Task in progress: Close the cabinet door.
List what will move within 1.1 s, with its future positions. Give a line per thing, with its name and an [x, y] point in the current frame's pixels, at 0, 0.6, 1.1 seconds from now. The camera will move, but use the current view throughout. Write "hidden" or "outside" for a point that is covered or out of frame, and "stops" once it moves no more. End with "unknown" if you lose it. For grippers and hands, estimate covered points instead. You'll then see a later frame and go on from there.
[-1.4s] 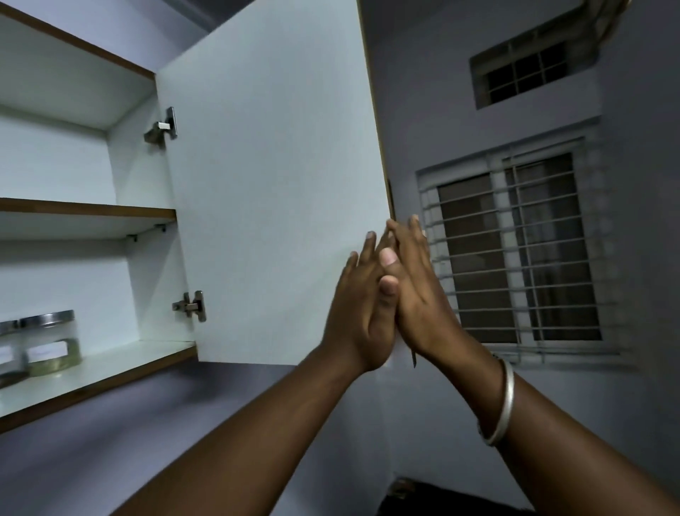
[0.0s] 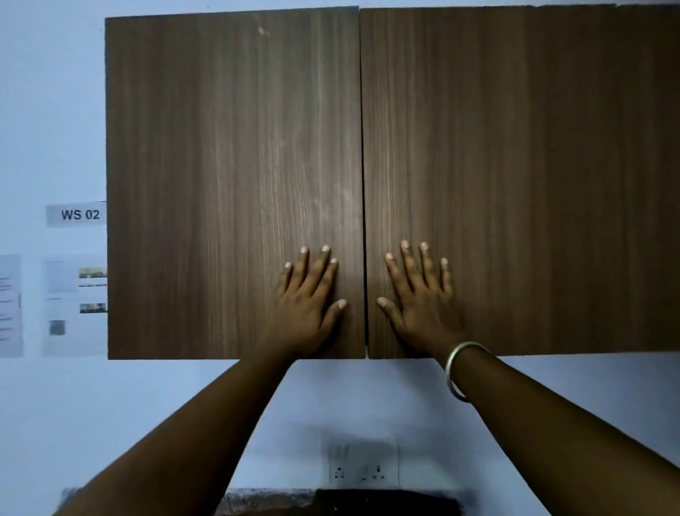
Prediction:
wooden cabinet door with white inner face: [492, 181] [493, 198] [493, 198]

